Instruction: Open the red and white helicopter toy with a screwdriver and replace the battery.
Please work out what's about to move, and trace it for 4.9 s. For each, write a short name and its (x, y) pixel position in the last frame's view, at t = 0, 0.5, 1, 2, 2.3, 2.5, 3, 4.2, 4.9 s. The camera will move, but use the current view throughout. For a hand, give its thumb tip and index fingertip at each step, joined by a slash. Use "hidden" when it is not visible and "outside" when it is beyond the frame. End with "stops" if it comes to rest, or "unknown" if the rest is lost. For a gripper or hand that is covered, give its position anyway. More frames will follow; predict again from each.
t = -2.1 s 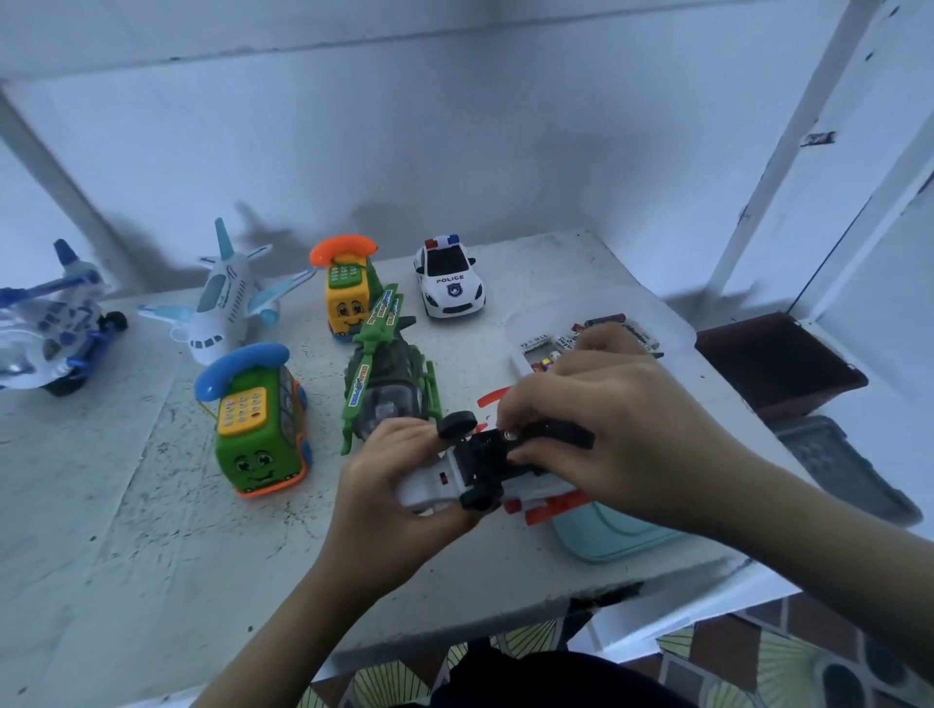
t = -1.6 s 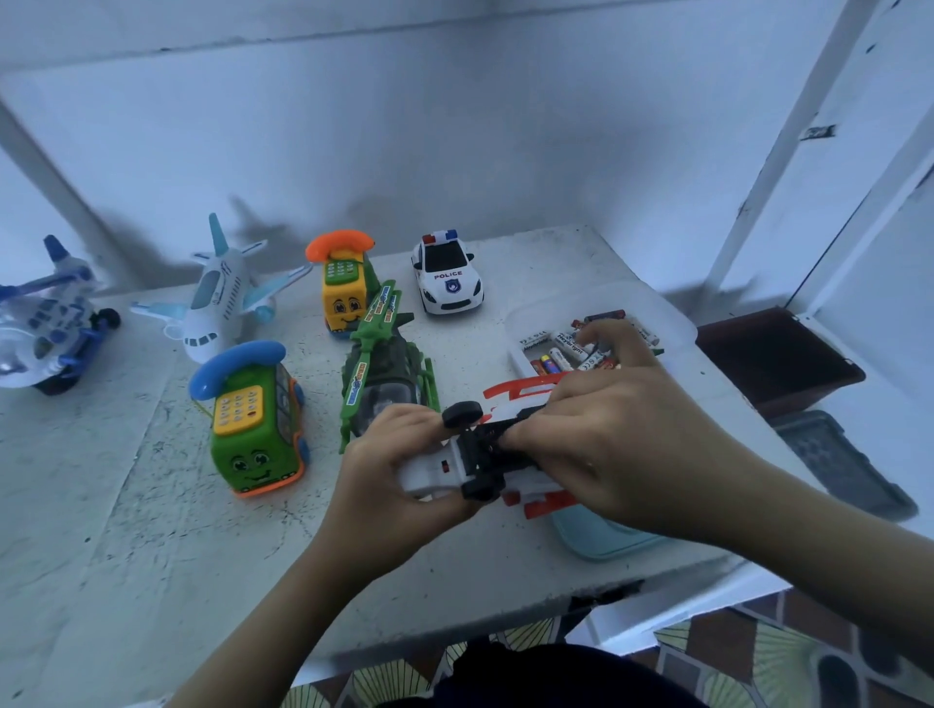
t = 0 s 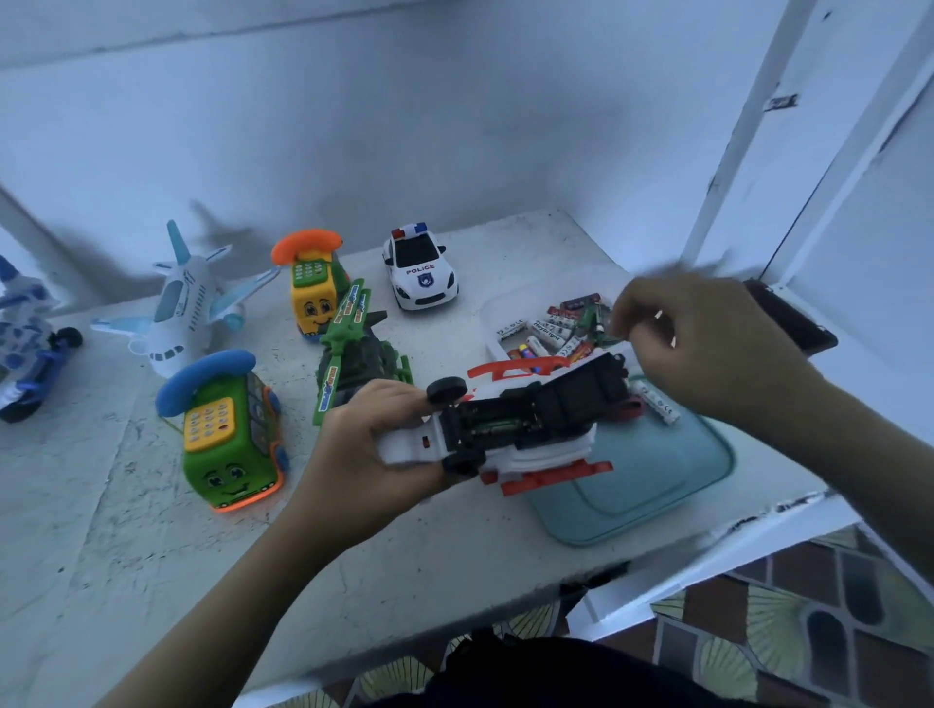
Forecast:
red and white toy helicopter: (514, 431) (517, 436) (508, 433) (499, 432) (497, 436) (482, 442) (477, 442) (501, 457) (504, 454)
white battery: (655, 401) (651, 394) (588, 312) (501, 306) (484, 372) (474, 395) (465, 401) (489, 451) (492, 449)
left hand: (473, 461)/(462, 398) (469, 474)/(462, 410) (462, 471)/(453, 411) (457, 465)/(447, 406) (456, 466)/(448, 410) (454, 467)/(447, 413) (454, 464)/(445, 413) (460, 479)/(453, 414) (462, 481)/(449, 428)
right hand: (643, 322)/(611, 334) (650, 388)/(671, 394) (591, 290)/(586, 279) (507, 313)/(486, 284) (469, 370)/(463, 347) (472, 403)/(474, 385) (466, 415)/(463, 398) (572, 318)/(551, 329) (634, 398)/(628, 394)

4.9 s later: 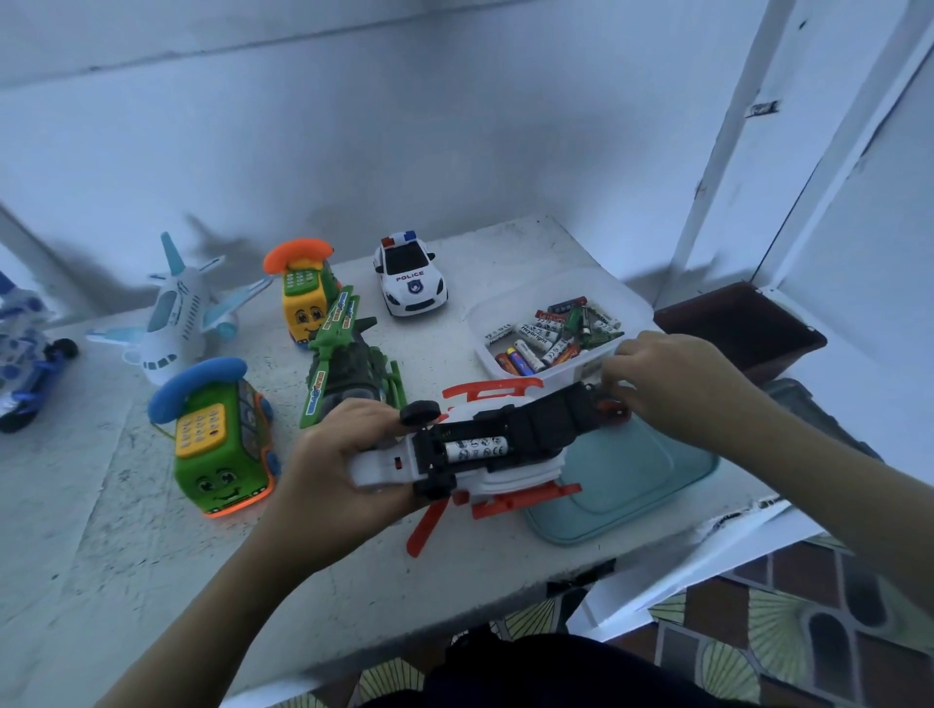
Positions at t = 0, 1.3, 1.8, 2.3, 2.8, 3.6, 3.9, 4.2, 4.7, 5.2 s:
red and white toy helicopter: (489, 453) (466, 457) (457, 460) (446, 442) (447, 439) (449, 448) (440, 454) (451, 439) (426, 459) (389, 485)
white battery: (476, 448) (468, 448) (461, 449) (446, 443) (453, 438) hidden hidden hidden hidden hidden
black and gold battery: (601, 388) (474, 407) (470, 414) (446, 420) (439, 423) hidden hidden hidden hidden hidden
red-handled screwdriver: (614, 412) (614, 412) (614, 412) (614, 412) (614, 412) (614, 412) (614, 412) (614, 412) (574, 409) (483, 363)
left hand: (446, 479)/(435, 428) (441, 478)/(432, 426) (440, 476)/(428, 438) (437, 472)/(417, 430) (439, 471)/(417, 425) (427, 478)/(412, 437) (432, 479)/(418, 435) (429, 478)/(410, 435) (387, 499)/(382, 446) (347, 539)/(345, 460)
right hand: (622, 399)/(616, 394) (465, 416)/(476, 381) (464, 415)/(501, 398) (470, 414)/(485, 390) (481, 420)/(459, 387) (459, 449)/(434, 420) (462, 458)/(437, 436) (479, 410)/(441, 368) (591, 423)/(606, 418) (466, 384)/(501, 354)

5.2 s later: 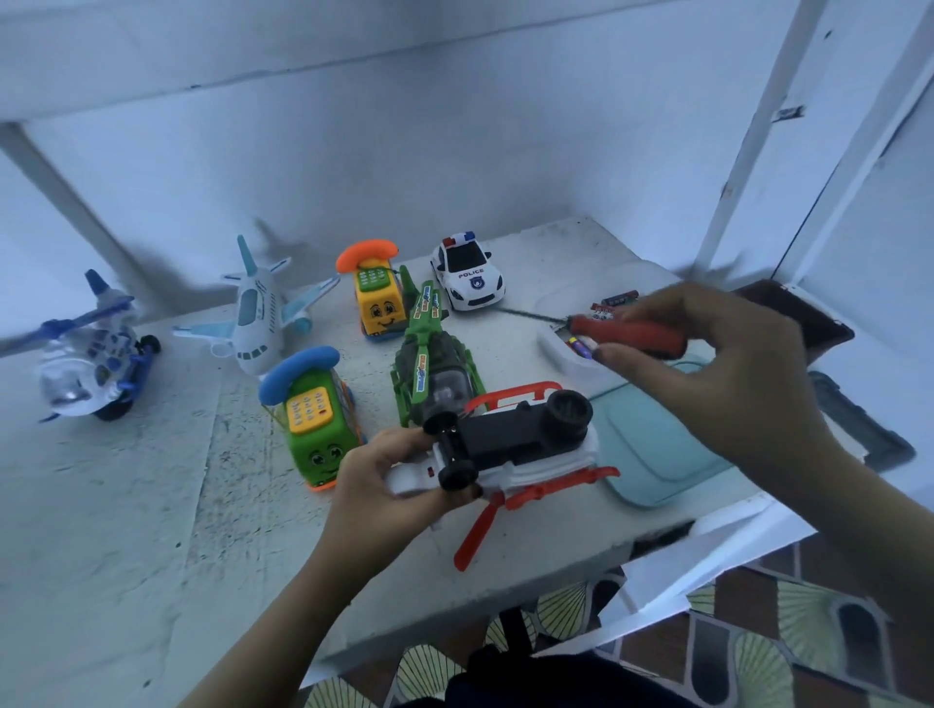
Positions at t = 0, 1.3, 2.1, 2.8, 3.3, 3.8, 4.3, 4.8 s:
red and white toy helicopter: (511, 445) (483, 488) (483, 491) (481, 491) (484, 494) (492, 501) (490, 490) (486, 490)
red-handled screwdriver: (613, 331) (368, 441) (352, 445) (311, 459) (319, 453) (329, 444) (290, 472) (302, 485)
left hand: (481, 490)/(467, 426) (448, 518)/(432, 467) stops
right hand: (594, 351)/(616, 327) (380, 404)/(401, 361) (373, 412)/(381, 376) (332, 408)/(301, 340) (371, 445)/(299, 355) (338, 436)/(323, 375) (317, 424)/(295, 363) (300, 394)/(302, 355)

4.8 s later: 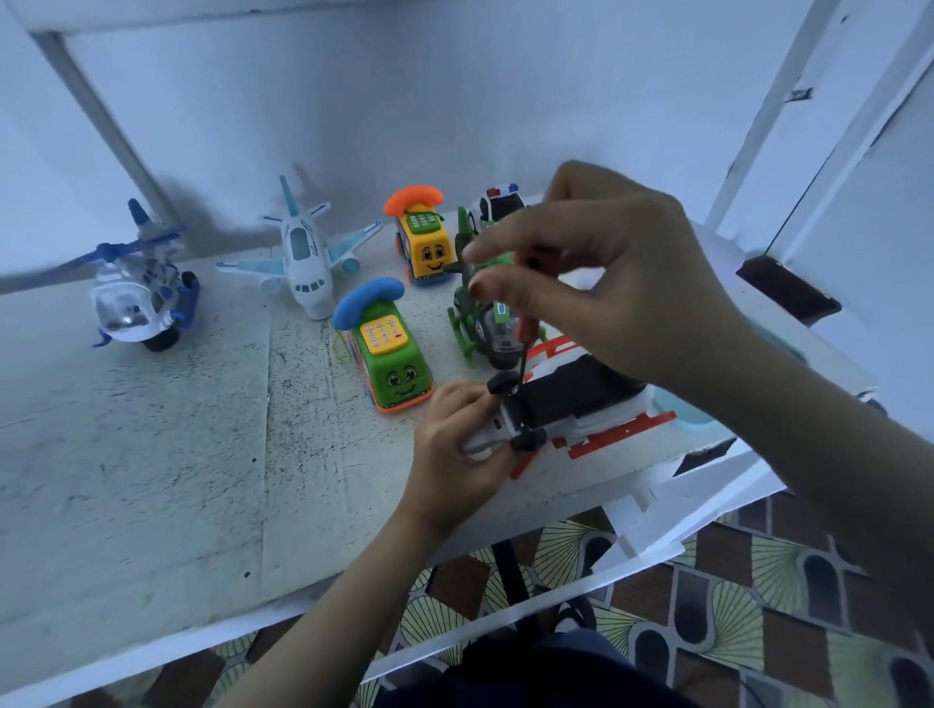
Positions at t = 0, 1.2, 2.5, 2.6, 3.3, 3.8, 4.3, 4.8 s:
red-handled screwdriver: (530, 314) (534, 305) (524, 308) (543, 293) (540, 297) (532, 296) (536, 302) (554, 310)
right hand: (477, 264)/(464, 237) (489, 242)/(496, 204) (502, 279)/(466, 193) (493, 275)/(484, 171) (526, 246)/(506, 126) (532, 228)/(492, 153) (507, 236)/(472, 205) (510, 250)/(495, 215)

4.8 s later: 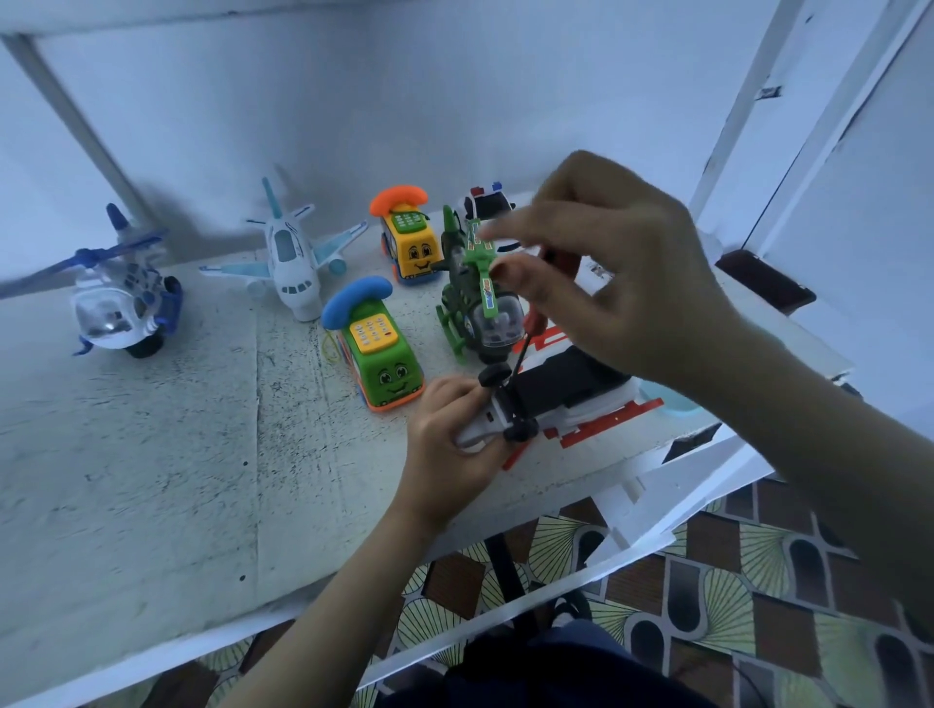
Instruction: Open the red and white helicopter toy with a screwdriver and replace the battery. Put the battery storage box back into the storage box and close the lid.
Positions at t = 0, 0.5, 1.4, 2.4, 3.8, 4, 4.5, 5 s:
red and white toy helicopter: (558, 390) (557, 391) (429, 421) (118, 403) (178, 433) (162, 420) stops
red-handled screwdriver: (543, 299) (556, 320) (453, 319) (178, 361) (254, 382) (273, 376) (390, 270) (636, 239)
teal plastic lid: (668, 397) (668, 397) (668, 397) (668, 397) (668, 397) (668, 397) (668, 397) (735, 334)
left hand: (523, 417)/(510, 377) (526, 419)/(516, 383) (379, 433)/(377, 413) outside/(92, 373) (66, 400)/(143, 407) (60, 397)/(86, 413) (250, 252)/(258, 223) (661, 398)/(658, 383)
right hand: (498, 242)/(482, 209) (501, 268)/(531, 280) (429, 401)/(473, 356) (92, 417)/(131, 420) (178, 430)/(216, 426) (244, 396)/(251, 415) (388, 313)/(382, 305) (657, 252)/(637, 245)

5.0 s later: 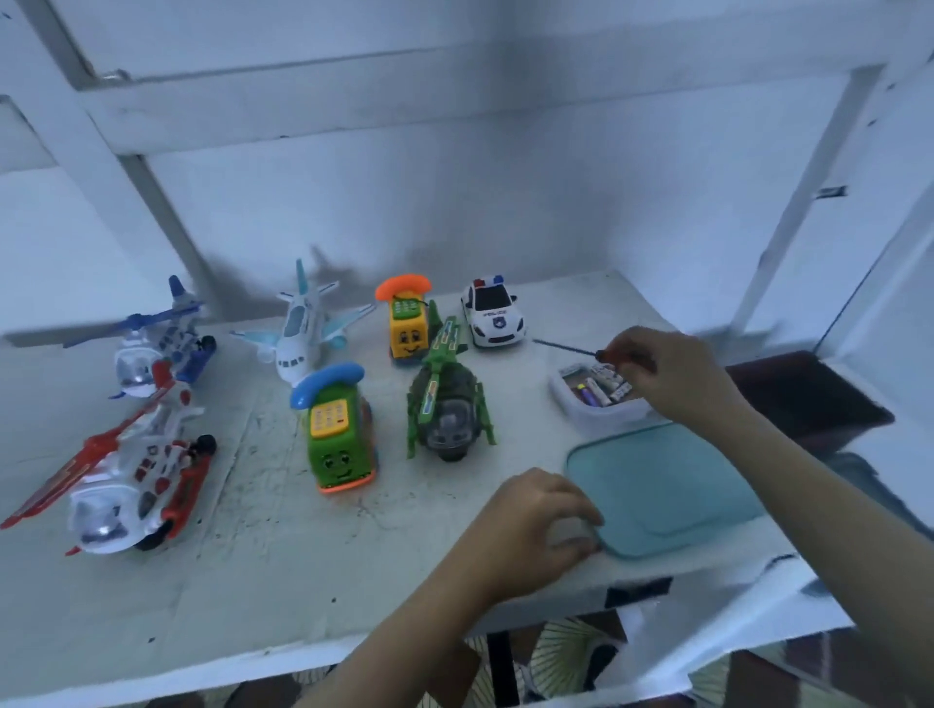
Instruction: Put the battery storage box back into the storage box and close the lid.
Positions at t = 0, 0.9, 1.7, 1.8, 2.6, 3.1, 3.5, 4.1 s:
teal plastic lid: (668, 485) (644, 389) (622, 361) (623, 361) (623, 362) (623, 363) (621, 365) (628, 357)
clear battery storage box: (601, 387) (601, 387) (601, 387) (601, 387) (601, 387) (601, 387) (631, 401) (637, 397)
left hand: (595, 537)/(598, 518) (545, 338)/(560, 347) (537, 338)/(538, 354) (535, 340)/(540, 365) (533, 343)/(551, 370) (537, 341)/(553, 370) (543, 335)/(548, 361) (561, 340)/(556, 377)
right hand: (624, 371)/(601, 361) (722, 291)/(684, 352) (668, 314)/(656, 314) (668, 314)/(675, 340) (665, 314)/(672, 346) (648, 313)/(650, 334) (671, 303)/(677, 348) (681, 321)/(710, 358)

